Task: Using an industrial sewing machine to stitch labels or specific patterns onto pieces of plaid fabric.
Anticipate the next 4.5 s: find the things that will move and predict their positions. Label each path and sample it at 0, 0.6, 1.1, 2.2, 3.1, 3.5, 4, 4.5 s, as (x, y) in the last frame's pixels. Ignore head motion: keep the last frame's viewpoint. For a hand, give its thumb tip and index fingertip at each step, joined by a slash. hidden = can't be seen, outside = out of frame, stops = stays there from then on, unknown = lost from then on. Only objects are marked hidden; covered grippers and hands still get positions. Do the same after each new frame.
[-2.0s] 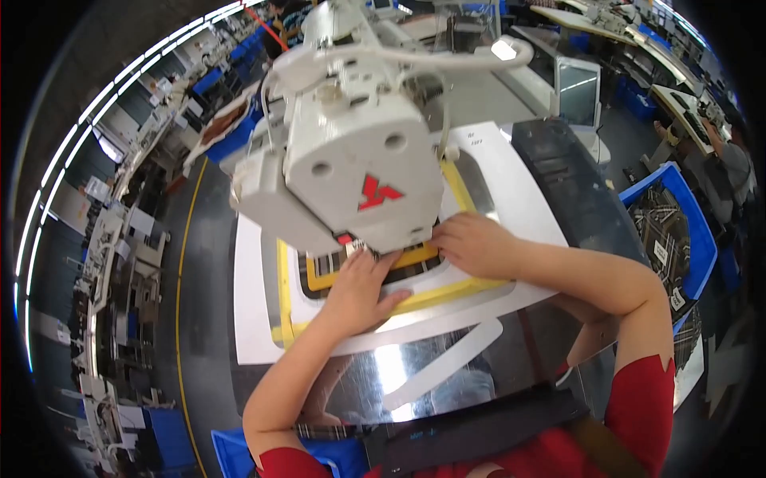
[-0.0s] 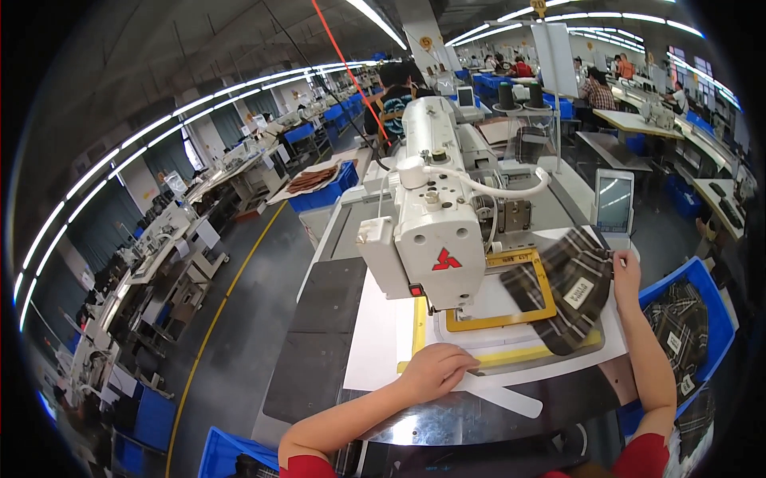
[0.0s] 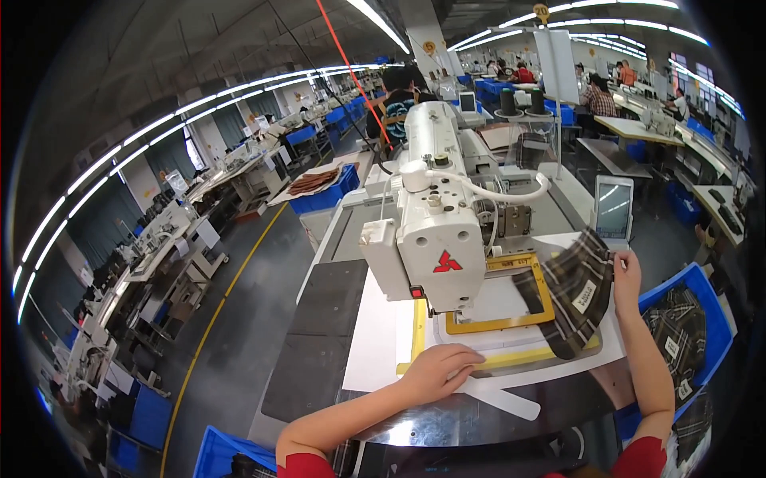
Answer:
plaid fabric panel with sewn label pocket: (572, 293) (214, 373) outside stops
white rounded flat strip: (500, 399) (487, 383) (474, 394) (497, 397) stops
left hand: (467, 370)/(481, 355) (203, 417)/(193, 401) (298, 421)/(292, 405) (457, 384)/(447, 375) (475, 374)/(469, 341) (475, 370)/(468, 338) (490, 396)/(489, 382) (457, 391)/(451, 375)
right hand: (614, 255)/(612, 258) (520, 404)/(513, 389) (516, 393)/(510, 389) (492, 346)/(500, 342) (529, 324)/(542, 319) (531, 315)/(543, 304) (519, 311)/(522, 308) (487, 320)/(487, 309)

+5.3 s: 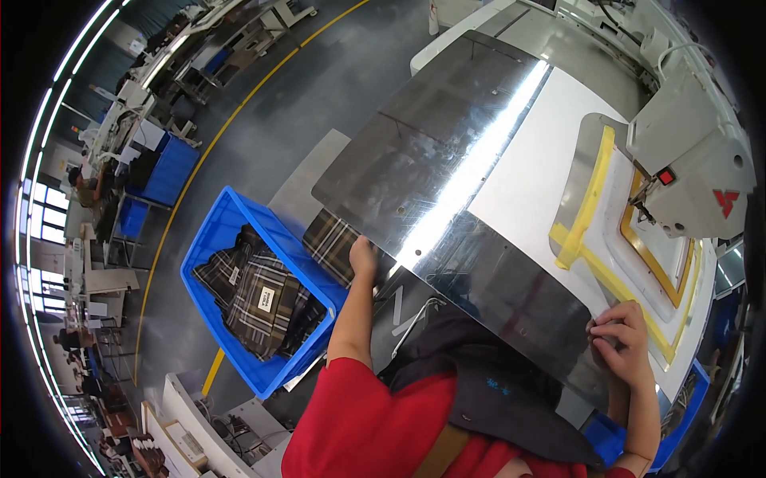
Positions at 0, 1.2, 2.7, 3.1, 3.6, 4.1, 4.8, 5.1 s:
plain plaid fabric panel: (334, 244) (470, 187) (572, 242) (593, 257) (608, 226) (641, 235) stops
left hand: (375, 243)/(369, 239) (536, 174)/(543, 154) (548, 147)/(550, 128) (573, 156)/(577, 139) (558, 133)/(563, 120) (574, 286)/(595, 258) (570, 285)/(591, 262) (565, 283)/(586, 263)
right hand: (596, 341)/(597, 331) (562, 351)/(558, 341) (628, 312)/(632, 292) (669, 286)/(672, 275) (680, 219)/(682, 215) (631, 319)/(641, 304) (627, 327)/(637, 312) (624, 325)/(636, 312)

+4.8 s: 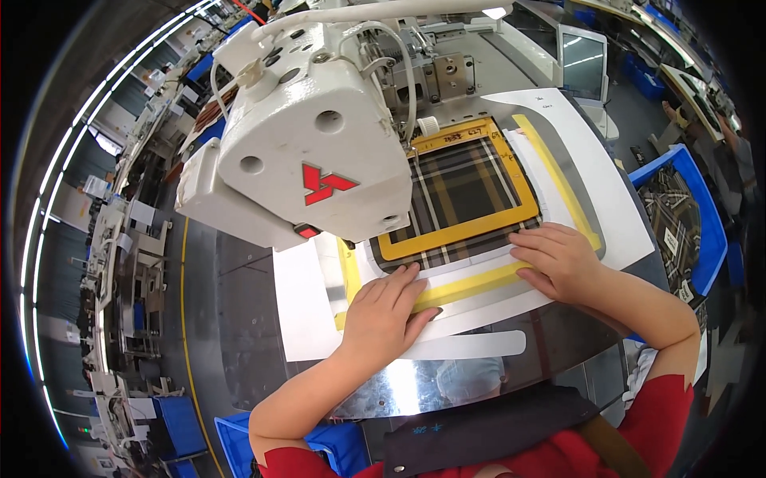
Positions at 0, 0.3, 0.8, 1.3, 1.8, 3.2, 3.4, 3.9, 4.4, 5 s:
plain plaid fabric panel: (456, 198) (461, 199) (466, 164) stops
plaid pocket piece with white label: (671, 240) (671, 240) (671, 240) (665, 223) (543, 209) (458, 208) (454, 205) (453, 203) (457, 203) (458, 198)
left hand: (427, 311)/(421, 282) (422, 314)/(419, 286) (400, 306)/(401, 283) (401, 303)/(400, 281) (397, 292)/(394, 275) (384, 219)/(385, 196) (380, 228)/(384, 205) (378, 221)/(383, 198) (378, 216)/(384, 195) (387, 215)/(392, 182)
right hand: (521, 272)/(518, 251) (517, 274)/(516, 254) (638, 167)/(635, 162) (681, 209)/(681, 208) (552, 151)/(549, 145) (417, 273)/(401, 250) (418, 269)/(403, 247) (425, 260)/(410, 247) (426, 256)/(413, 243) (431, 247)/(421, 234)

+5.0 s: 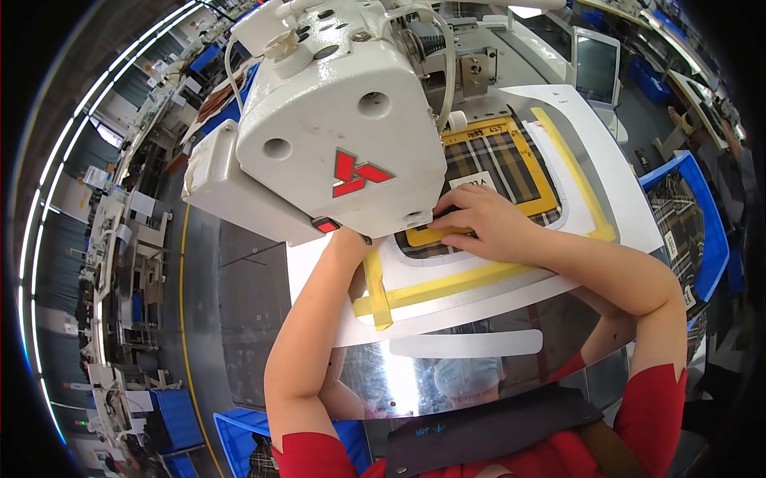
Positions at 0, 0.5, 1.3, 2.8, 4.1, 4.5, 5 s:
plaid pocket piece with white label: (476, 191) (462, 222) (463, 238) (471, 229) (464, 250) (457, 256) (424, 282)
left hand: (400, 207)/(407, 172) (379, 214)/(391, 189) (374, 206)/(369, 189) (426, 254)/(432, 216) (467, 252)/(466, 217) (470, 248)/(471, 213) (460, 289)/(461, 242)
right hand: (446, 241)/(436, 227) (437, 215)/(429, 205) (430, 219)/(416, 201) (517, 190)/(510, 166) (493, 227)/(485, 202) (494, 231)/(483, 210) (498, 314)/(486, 293)

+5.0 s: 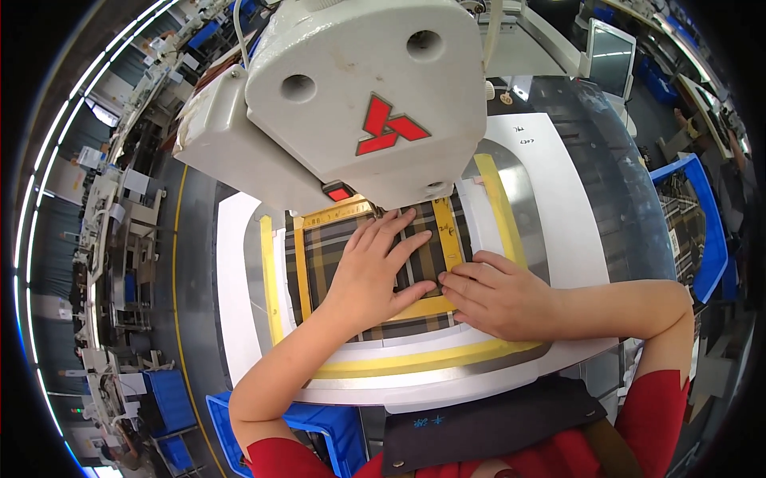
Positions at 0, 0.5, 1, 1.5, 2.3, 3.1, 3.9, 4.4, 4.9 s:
plain plaid fabric panel: (329, 239) (329, 239) (329, 239) (329, 239) (329, 239) (329, 239) (430, 155) (540, 194) (197, 415)
plaid pocket piece with white label: (383, 275) (356, 276) (345, 263) (329, 234) (324, 230) (340, 224) (426, 184) (528, 226) (201, 425)
white rounded flat strip: (462, 399) (462, 399) (462, 399) (462, 399) (462, 399) (462, 399) (462, 399) (462, 399) (459, 272)
left hand: (425, 284)/(427, 232) (399, 330)/(406, 295) (397, 318)/(400, 278) (389, 279)/(388, 238) (390, 313)/(384, 256) (388, 324)/(400, 309) (381, 308)/(387, 298) (461, 310)/(449, 243) (204, 439)/(188, 438)
right hand: (464, 315)/(452, 291) (446, 321)/(434, 295) (440, 301)/(426, 277) (433, 254)/(417, 237) (431, 233)/(415, 220) (442, 228)/(435, 184) (533, 195)/(529, 183) (499, 302)/(502, 285) (525, 289)/(517, 273)

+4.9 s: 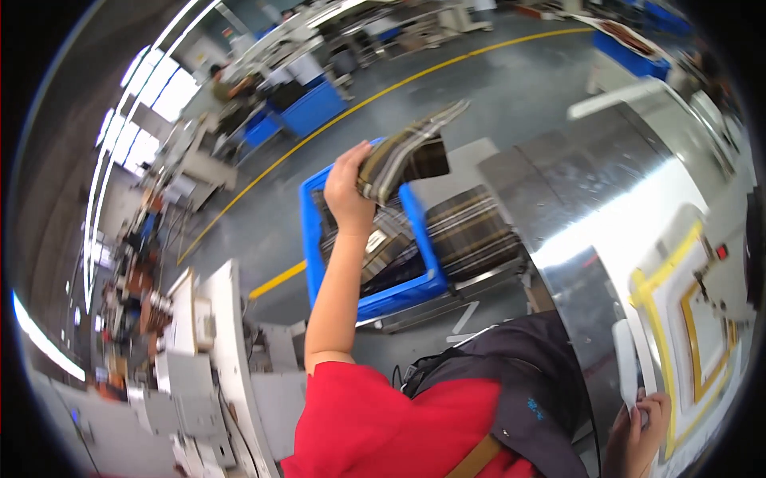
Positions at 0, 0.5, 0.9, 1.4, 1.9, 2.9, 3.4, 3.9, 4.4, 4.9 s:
plain plaid fabric panel: (407, 153) (372, 231) stops
plaid pocket piece with white label: (401, 161) (367, 233) stops
white rounded flat strip: (626, 362) (657, 388) hidden hidden hidden hidden hidden hidden hidden hidden
left hand: (377, 167)/(372, 148) (502, 248)/(504, 212) (651, 374)/(653, 359) (655, 357)/(653, 351) (643, 344)/(669, 326) (643, 333)/(669, 317) (644, 337)/(669, 325) (638, 367)/(655, 363) (459, 172)/(468, 172) (479, 260)/(475, 251)
right hand: (630, 416)/(642, 405) (660, 346)/(658, 337) (671, 393)/(683, 373) (656, 379)/(659, 376) (675, 315)/(676, 326) (682, 366)/(683, 380) (703, 359)/(703, 365) (678, 328)/(682, 319) (692, 350)/(697, 349) (630, 376)/(635, 368)

